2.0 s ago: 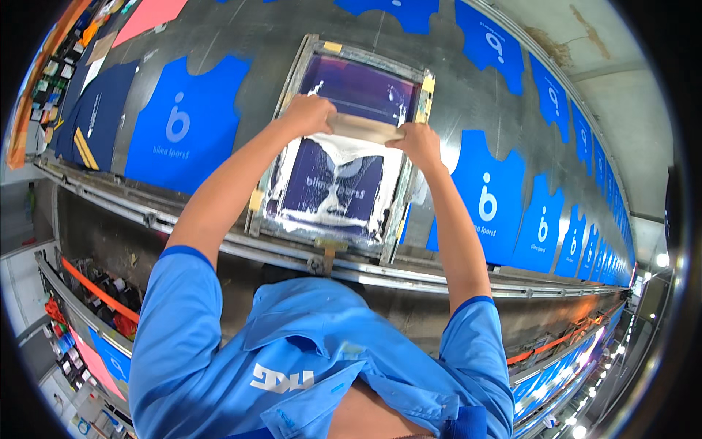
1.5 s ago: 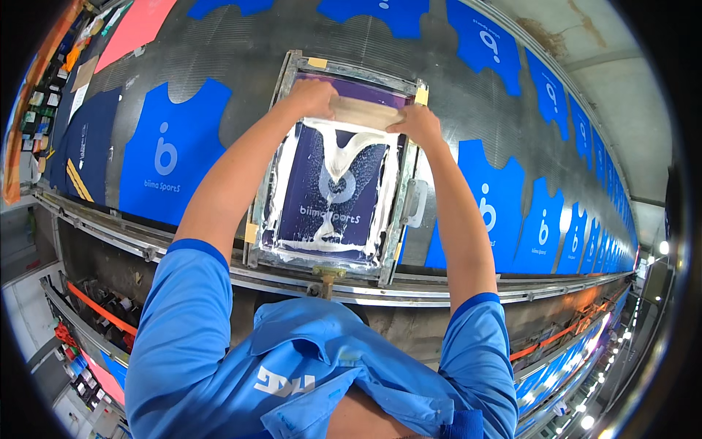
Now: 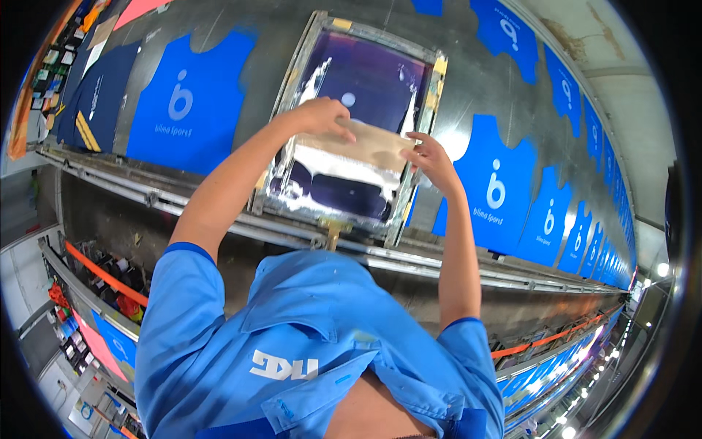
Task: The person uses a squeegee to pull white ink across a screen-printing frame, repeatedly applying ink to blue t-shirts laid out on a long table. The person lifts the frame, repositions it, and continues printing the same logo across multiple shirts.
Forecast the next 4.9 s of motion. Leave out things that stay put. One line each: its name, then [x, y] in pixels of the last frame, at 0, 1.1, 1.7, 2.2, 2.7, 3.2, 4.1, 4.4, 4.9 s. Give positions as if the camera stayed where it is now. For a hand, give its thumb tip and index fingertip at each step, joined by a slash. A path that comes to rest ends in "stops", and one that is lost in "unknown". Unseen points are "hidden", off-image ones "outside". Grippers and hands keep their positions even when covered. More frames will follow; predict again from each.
wooden squeegee: [360, 146] [369, 201] [327, 194] [355, 130] [379, 74] [345, 161] [372, 79] [356, 121] [329, 154]
screen-printing frame with purple mesh: [353, 126] [379, 124] [345, 120] [349, 126] stops
left hand: [352, 142]/[336, 127] [341, 202]/[354, 190] [298, 197]/[300, 184] [317, 134]/[320, 122] [342, 75]/[346, 54] [312, 159]/[312, 153] [340, 84]/[341, 65] [322, 122]/[323, 108] [320, 162]/[303, 147]
right hand: [406, 153]/[411, 147] [466, 125]/[463, 121] [428, 136]/[424, 132] [428, 145]/[430, 139] [401, 91]/[411, 78] [371, 171]/[377, 163] [394, 99]/[407, 87] [379, 137]/[393, 128] [350, 166]/[364, 156]

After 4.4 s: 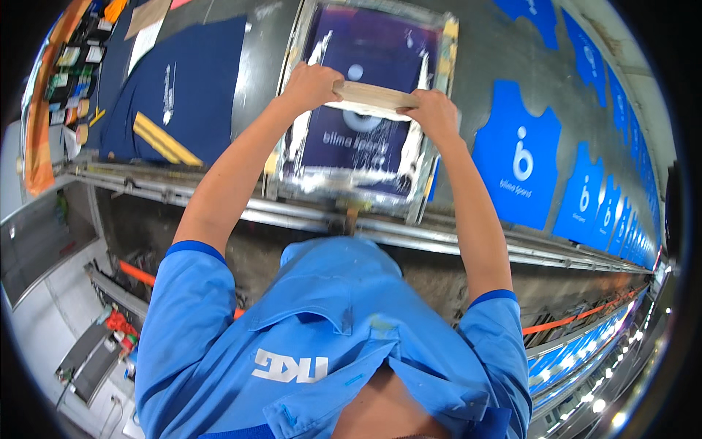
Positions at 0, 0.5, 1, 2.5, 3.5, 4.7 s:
wooden squeegee: [373, 97] [347, 133] [362, 117] [341, 147] [136, 311] [84, 276]
screen-printing frame with purple mesh: [364, 104] [364, 104] [364, 104] [372, 111] [117, 160] [48, 243]
left hand: [337, 100]/[337, 86] [338, 142]/[319, 128] [356, 111]/[338, 96] [305, 169]/[319, 149] [139, 305]/[145, 305] [84, 282]/[78, 267]
right hand: [399, 112]/[412, 102] [370, 144]/[384, 133] [401, 105]/[407, 101] [455, 69]/[453, 62] unknown

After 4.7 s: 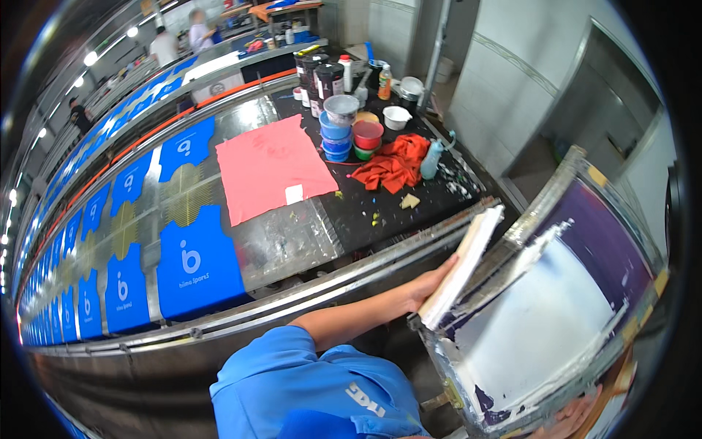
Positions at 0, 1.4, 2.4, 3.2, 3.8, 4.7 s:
wooden squeegee: [461, 267] [561, 263] hidden hidden [651, 295] [650, 280]
screen-printing frame with purple mesh: [543, 307] [603, 293] [621, 338] [637, 312] [636, 339] [644, 318]
left hand: [458, 254]/[474, 277] [569, 271]/[560, 254] [620, 330]/[619, 322] [637, 301]/[635, 297] [642, 312]/[640, 309] [651, 281]/[648, 281]
right hand: [548, 379]/[548, 371] [589, 361]/[585, 363] [603, 379]/[598, 378] [623, 339]/[621, 338] [619, 362]/[618, 359] [627, 340]/[626, 337]

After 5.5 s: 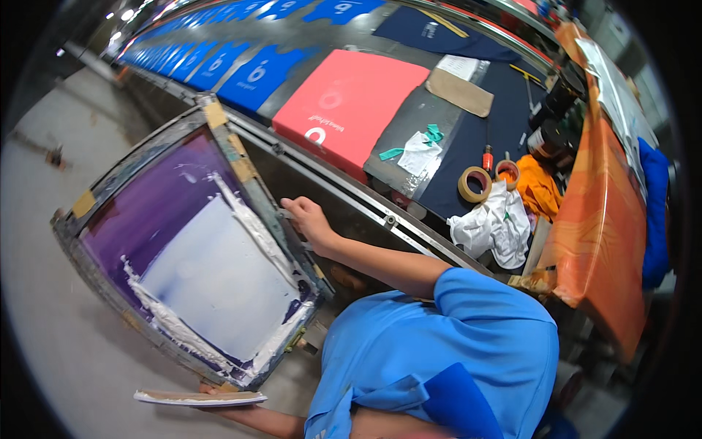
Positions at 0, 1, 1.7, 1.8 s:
wooden squeegee: [200, 397] [243, 89] [265, 101] [266, 100]
screen-printing frame with purple mesh: [197, 252] [304, 98] [299, 102] [299, 102]
left hand: [192, 376]/[203, 371] [236, 86]/[243, 101] [253, 96]/[266, 109] [255, 93]/[268, 107]
right hand: [282, 197]/[284, 210] [372, 105]/[372, 110] [297, 197]/[303, 192] [294, 196]/[299, 191]

